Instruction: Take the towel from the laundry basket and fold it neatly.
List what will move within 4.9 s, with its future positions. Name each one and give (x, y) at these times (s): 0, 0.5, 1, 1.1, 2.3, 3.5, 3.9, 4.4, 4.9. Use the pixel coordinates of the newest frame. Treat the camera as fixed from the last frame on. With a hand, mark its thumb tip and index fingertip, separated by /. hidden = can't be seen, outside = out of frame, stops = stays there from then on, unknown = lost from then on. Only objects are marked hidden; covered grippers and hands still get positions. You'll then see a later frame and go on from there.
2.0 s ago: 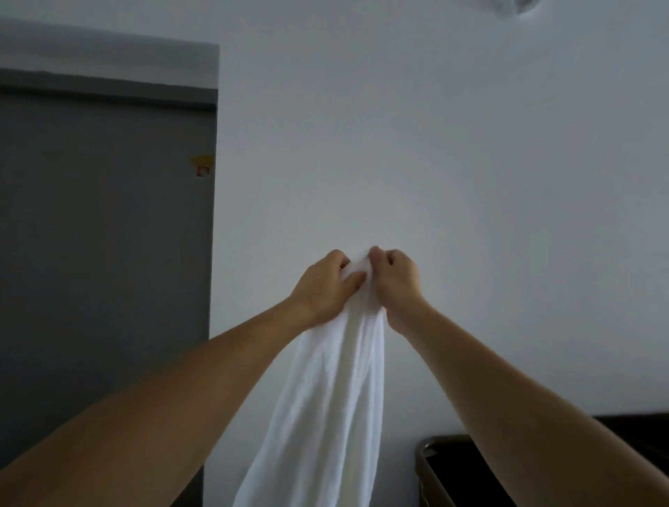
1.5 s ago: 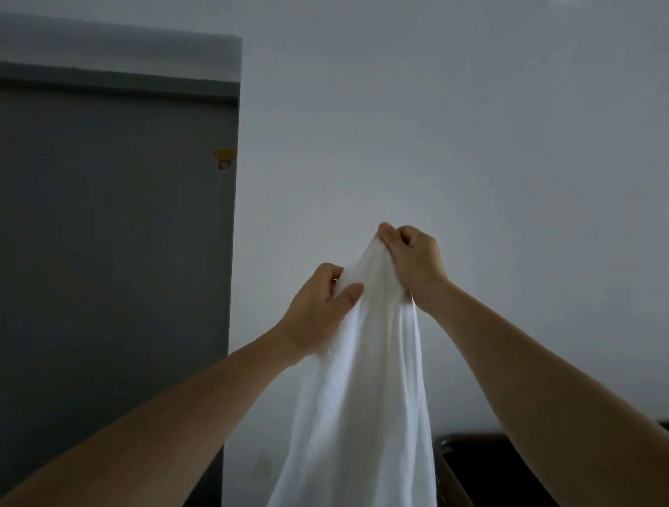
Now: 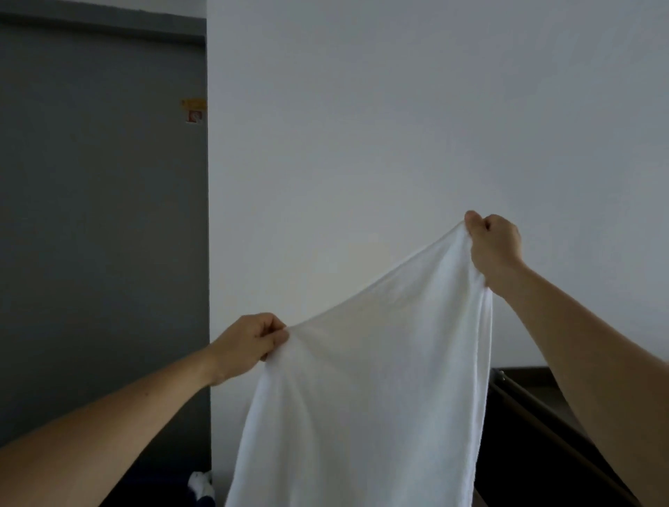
white towel: (374, 392) (355, 417) (381, 405) (387, 400) (391, 416) (342, 440) (352, 486) (342, 486) (349, 380)
left hand: (287, 333)/(286, 342) (345, 313)/(343, 315) (340, 346)/(337, 356) (328, 346)/(324, 358) (252, 387)/(279, 344) (243, 347)/(241, 348) (342, 361)/(346, 374) (344, 387)/(335, 388) (322, 238)/(332, 231)
right hand: (473, 211)/(479, 240) (363, 286)/(370, 312) (428, 226)/(432, 251) (443, 220)/(445, 248) (453, 254)/(460, 276) (431, 303)/(437, 321) (353, 347)/(354, 362) (354, 377)/(333, 382) (371, 319)/(378, 303)

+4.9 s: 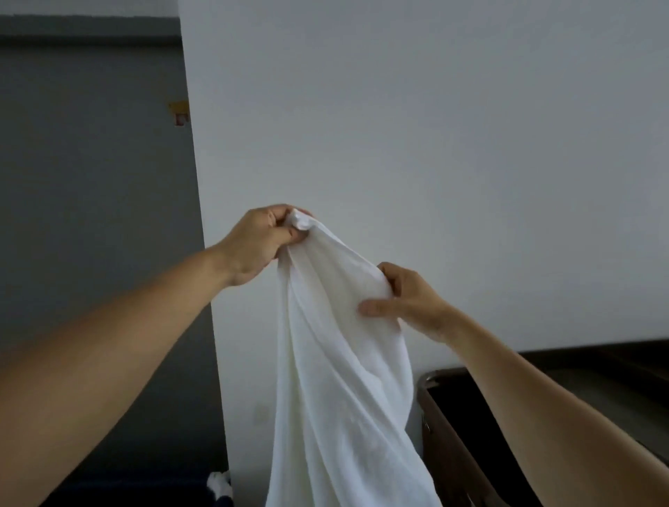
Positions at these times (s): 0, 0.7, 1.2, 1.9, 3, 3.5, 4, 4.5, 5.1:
white towel: (340, 376) (303, 357) (301, 299) (314, 335) (320, 315) outside outside outside outside
left hand: (304, 230)/(314, 223) (260, 218)/(266, 216) (183, 142)/(181, 159) (195, 191)/(201, 200) (159, 175)/(168, 183) outside outside outside outside
right hand: (359, 312)/(367, 294) (405, 383)/(413, 381) (399, 159)/(410, 166) (421, 177)/(430, 186) (447, 177)/(453, 184) (497, 496)/outside outside outside outside

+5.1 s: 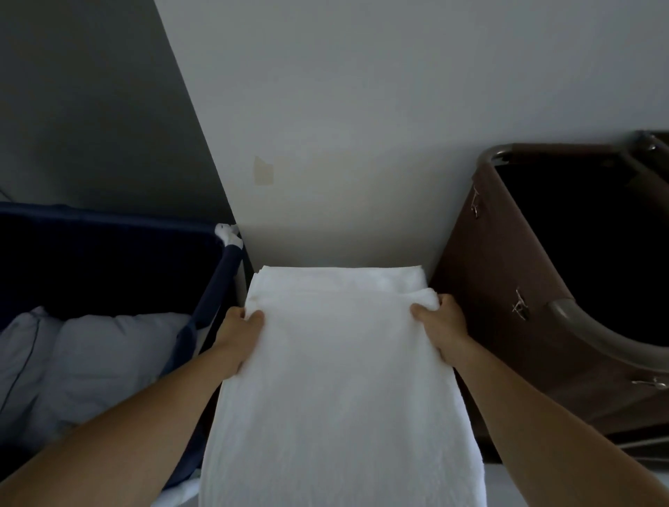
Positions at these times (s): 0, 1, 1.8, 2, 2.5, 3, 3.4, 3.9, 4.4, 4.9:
white towel: (341, 397) (325, 429) (341, 249) (338, 325) (336, 349) (333, 364) (337, 363) (335, 350) (337, 356) (327, 345)
stack of folded white towels: (340, 278) (340, 278) (340, 278) (340, 278) (340, 278) (340, 278) (340, 278) (328, 460) (329, 479) (323, 450)
left hand: (258, 312)/(246, 310) (234, 477)/(230, 488) (213, 221)/(235, 224) (236, 335)/(245, 333) (224, 347)/(215, 344) (238, 389)/(222, 382) (254, 402)/(263, 418) (251, 386)/(262, 406) (249, 395)/(264, 419) (240, 385)/(247, 414)
right hand: (413, 306)/(425, 301) (431, 470)/(457, 474) (460, 241)/(472, 226) (444, 339)/(453, 324) (444, 350)/(452, 349) (411, 403)/(434, 397) (413, 415)/(412, 424) (412, 398)/(411, 409) (421, 413)/(399, 432) (411, 389)/(394, 414)

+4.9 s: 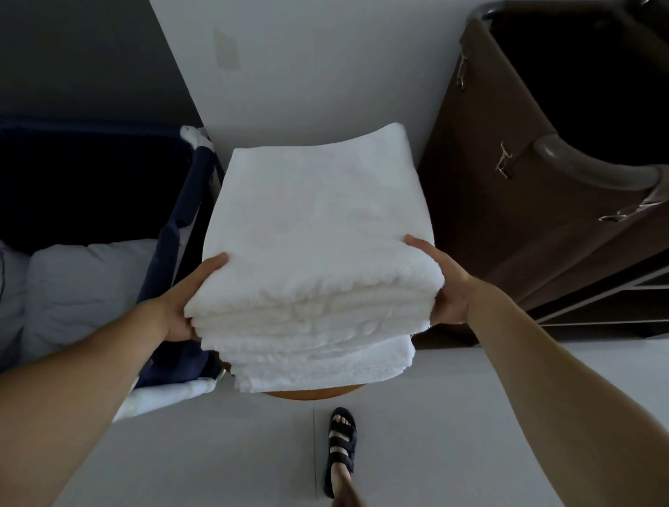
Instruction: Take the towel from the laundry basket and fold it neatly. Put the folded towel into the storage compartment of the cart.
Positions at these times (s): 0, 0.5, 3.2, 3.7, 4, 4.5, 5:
white towel: (316, 217) (325, 229) hidden hidden (325, 265) (387, 368) outside
stack of folded white towels: (318, 322) (325, 337) hidden hidden (323, 350) hidden hidden
left hand: (232, 261)/(243, 291) (241, 277)/(256, 296) unknown
right hand: (399, 246)/(382, 278) (417, 263)/(388, 296) unknown

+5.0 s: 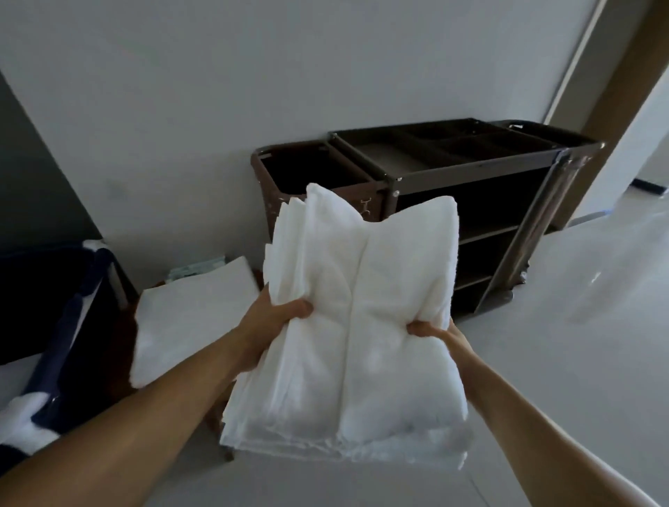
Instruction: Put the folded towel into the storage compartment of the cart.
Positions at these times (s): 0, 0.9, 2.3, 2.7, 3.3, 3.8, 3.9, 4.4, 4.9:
white towel: (361, 319) (551, 254) hidden hidden (476, 205) (479, 208) (478, 206) (457, 200) (449, 202)
stack of folded white towels: (340, 366) (552, 277) hidden hidden (490, 227) (491, 230) (490, 228) (468, 220) (460, 221)
left hand: (314, 310)/(302, 278) (506, 255)/(478, 235) unknown
right hand: (407, 334)/(416, 300) (580, 273)/(573, 249) unknown

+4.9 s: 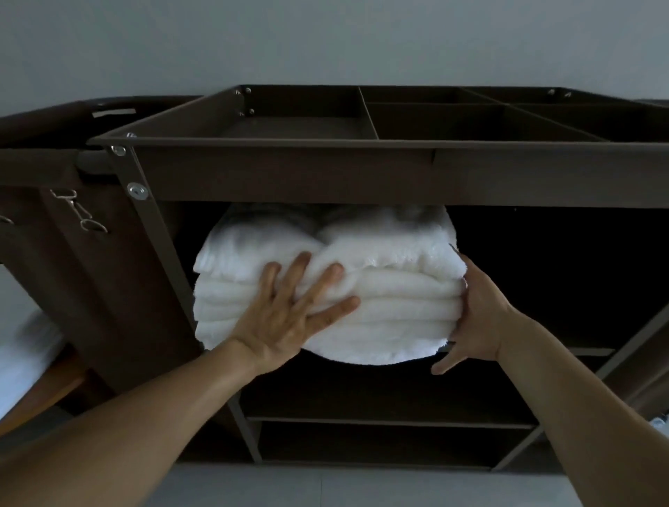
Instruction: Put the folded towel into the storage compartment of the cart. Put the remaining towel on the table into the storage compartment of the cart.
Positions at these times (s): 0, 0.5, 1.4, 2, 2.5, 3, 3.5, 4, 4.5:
white towel: (334, 240) (333, 232) (346, 223) (355, 219) (322, 249) (322, 249) (322, 249) (322, 249) hidden
stack of folded white towels: (332, 298) (320, 281) (320, 282) (319, 284) (322, 282) (322, 282) (322, 282) (322, 282) hidden
left hand: (299, 322)/(353, 288) (308, 321)/(312, 229) (352, 274)/(341, 214) (351, 239)/(343, 215) (305, 235)/(274, 210) (227, 312)/(212, 272) outside outside outside
right hand: (437, 253)/(418, 292) (409, 246)/(396, 262) (420, 231)/(418, 226) (360, 278)/(384, 225) (354, 254)/(373, 216) (274, 316)/(307, 258) outside outside outside

